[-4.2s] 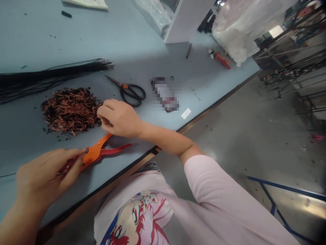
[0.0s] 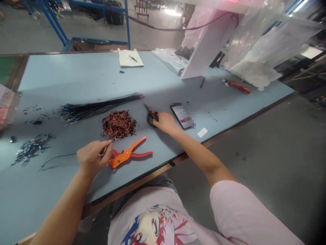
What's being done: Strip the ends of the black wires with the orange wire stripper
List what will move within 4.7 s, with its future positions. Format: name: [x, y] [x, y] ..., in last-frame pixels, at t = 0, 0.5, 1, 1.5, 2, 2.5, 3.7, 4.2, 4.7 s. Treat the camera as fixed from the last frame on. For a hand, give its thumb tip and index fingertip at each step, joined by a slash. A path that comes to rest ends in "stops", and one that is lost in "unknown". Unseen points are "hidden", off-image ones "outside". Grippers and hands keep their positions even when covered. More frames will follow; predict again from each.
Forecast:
orange wire stripper: [124, 157] [124, 157] [124, 157] [124, 157] [124, 157] [124, 157] [124, 157] [123, 155] [127, 127]
single black wire with blue connector: [69, 154] [69, 153] [73, 152] [74, 152] [74, 152] [76, 153] [77, 151] [61, 153] [56, 157]
black-handled scissors: [151, 114] [158, 98] [158, 98] [158, 98] [155, 96] [160, 99] stops
smartphone: [182, 116] [182, 116] [182, 116] [182, 116] [182, 116] [181, 116] [154, 119] stops
left hand: [111, 143]/[112, 143] [112, 144]/[113, 145] [114, 144]/[115, 145] [115, 144]/[115, 145] [114, 144]/[115, 145] [116, 145]/[116, 145] [114, 145]/[115, 145] [97, 139]/[98, 137] [89, 138]/[86, 136]
right hand: [155, 118]/[158, 117] [161, 101]/[160, 99] [162, 104]/[160, 106] [163, 102]/[161, 104] [154, 102]/[153, 103] [175, 124]/[186, 112] [146, 125]/[152, 109] [127, 162]/[126, 151] [130, 136]/[123, 136]

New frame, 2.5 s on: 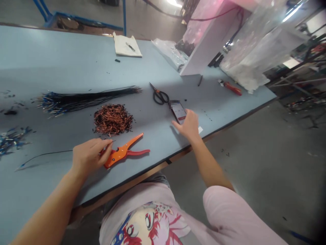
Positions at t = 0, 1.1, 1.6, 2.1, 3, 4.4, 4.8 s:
orange wire stripper: [121, 153] [121, 153] [119, 152] [125, 123] [132, 140] [126, 137] [125, 133]
single black wire with blue connector: [64, 151] [65, 149] [45, 151] [38, 156] [57, 149] stops
smartphone: [179, 114] [152, 115] stops
left hand: [111, 142]/[111, 142] [109, 142]/[110, 142] [90, 135]/[90, 133] [79, 134]/[76, 131] [91, 135]/[88, 138] [95, 134]/[94, 134] [99, 137]/[98, 136]
right hand: [173, 121]/[184, 110] [145, 121]/[151, 105] [123, 160]/[122, 148] [128, 133]/[119, 132] [134, 152]/[122, 139] [135, 150]/[124, 148] [134, 149]/[124, 141]

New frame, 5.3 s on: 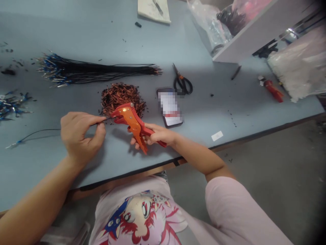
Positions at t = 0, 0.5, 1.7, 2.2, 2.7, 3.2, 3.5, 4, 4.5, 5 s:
orange wire stripper: [134, 123] [134, 124] [135, 127] stops
single black wire with blue connector: [55, 129] [57, 128] [54, 134] [55, 135] [56, 135] [59, 137] [55, 135] [53, 134] [55, 135] [56, 135]
left hand: [103, 122]/[106, 121] [104, 121]/[104, 122] [109, 123]/[109, 126] [108, 124]/[109, 128] [109, 124]/[110, 128] [112, 129]/[112, 131] [108, 126]/[110, 129] [105, 125]/[108, 130] [107, 127]/[109, 131] [107, 128]/[111, 130]
right hand: [149, 145]/[130, 131] [146, 144]/[131, 132] [142, 145]/[132, 138] [139, 144]/[133, 139] [138, 143]/[136, 139] [136, 142]/[140, 142] [142, 144]/[132, 137] [140, 144]/[133, 141] [139, 147]/[135, 144] [139, 145]/[136, 144]

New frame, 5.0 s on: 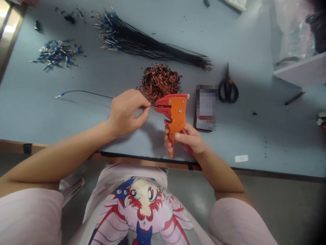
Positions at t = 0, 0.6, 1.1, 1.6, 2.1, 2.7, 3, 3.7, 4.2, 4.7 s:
orange wire stripper: [177, 118] [192, 108] [146, 138] [148, 138] [148, 138] [148, 135] [172, 111] [177, 110] [170, 115] [176, 111]
single black wire with blue connector: [103, 96] [89, 90] [92, 90] [103, 100] [86, 97] [84, 96] [77, 96] [103, 107] [110, 110] [100, 107]
left hand: [147, 106]/[149, 110] [140, 94]/[140, 99] [146, 99]/[147, 101] [150, 116]/[150, 120] [138, 90]/[142, 93] [136, 87]/[140, 89] [124, 74]/[128, 76] [152, 111]/[153, 112] [157, 119]/[154, 118] [146, 101]/[144, 100]
right hand: [173, 136]/[166, 133] [198, 128]/[175, 117] [149, 141]/[152, 126] [170, 115]/[165, 117] [179, 102]/[170, 99] [156, 145]/[157, 128] [175, 131]/[170, 121] [184, 135]/[166, 118] [175, 140]/[165, 130] [178, 134]/[171, 117]

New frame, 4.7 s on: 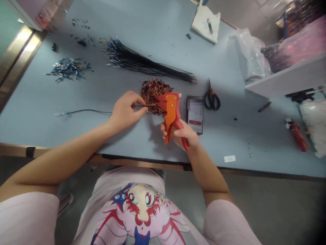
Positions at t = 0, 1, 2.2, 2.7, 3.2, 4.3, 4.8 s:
orange wire stripper: [171, 114] [170, 117] [171, 122] [169, 122] [168, 120] [174, 112] [170, 118]
single black wire with blue connector: [105, 112] [105, 111] [118, 118] [118, 118] [118, 118] [106, 115] [109, 112]
left hand: [144, 108]/[143, 106] [146, 105]/[146, 108] [158, 124]/[161, 125] [158, 126]/[162, 128] [159, 124]/[162, 124] [144, 104]/[145, 105] [147, 107]/[148, 110]
right hand: [173, 134]/[166, 120] [169, 135]/[159, 126] [174, 136]/[161, 136] [173, 132]/[163, 139] [173, 127]/[165, 138] [171, 130]/[165, 121] [165, 134]/[161, 126]

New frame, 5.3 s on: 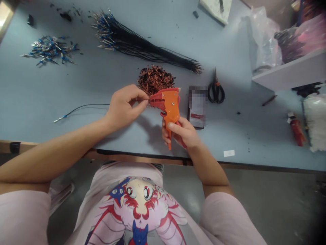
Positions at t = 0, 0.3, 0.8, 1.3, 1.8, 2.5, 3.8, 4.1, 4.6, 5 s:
orange wire stripper: [172, 111] [171, 111] [194, 99] [184, 113] [189, 98] [171, 113] [173, 111] [191, 103] [147, 135] [149, 134]
single black wire with blue connector: [102, 104] [102, 106] [104, 102] [115, 110] [103, 102] [102, 105] [103, 106] [96, 99] [108, 101] [113, 105]
left hand: [146, 101]/[147, 104] [146, 104]/[146, 107] [148, 107]/[148, 110] [155, 125]/[154, 127] [146, 101]/[146, 105] [146, 100]/[147, 102] [147, 104]/[147, 108] [139, 91]/[139, 96] [148, 111]/[148, 113] [153, 120]/[150, 122]
right hand: [167, 123]/[165, 126] [166, 123]/[170, 131] [174, 118]/[176, 111] [164, 126]/[167, 123] [174, 115]/[176, 102] [171, 131]/[161, 127] [171, 129]/[167, 131] [186, 121]/[175, 111] [149, 142]/[150, 131] [164, 122]/[160, 121]

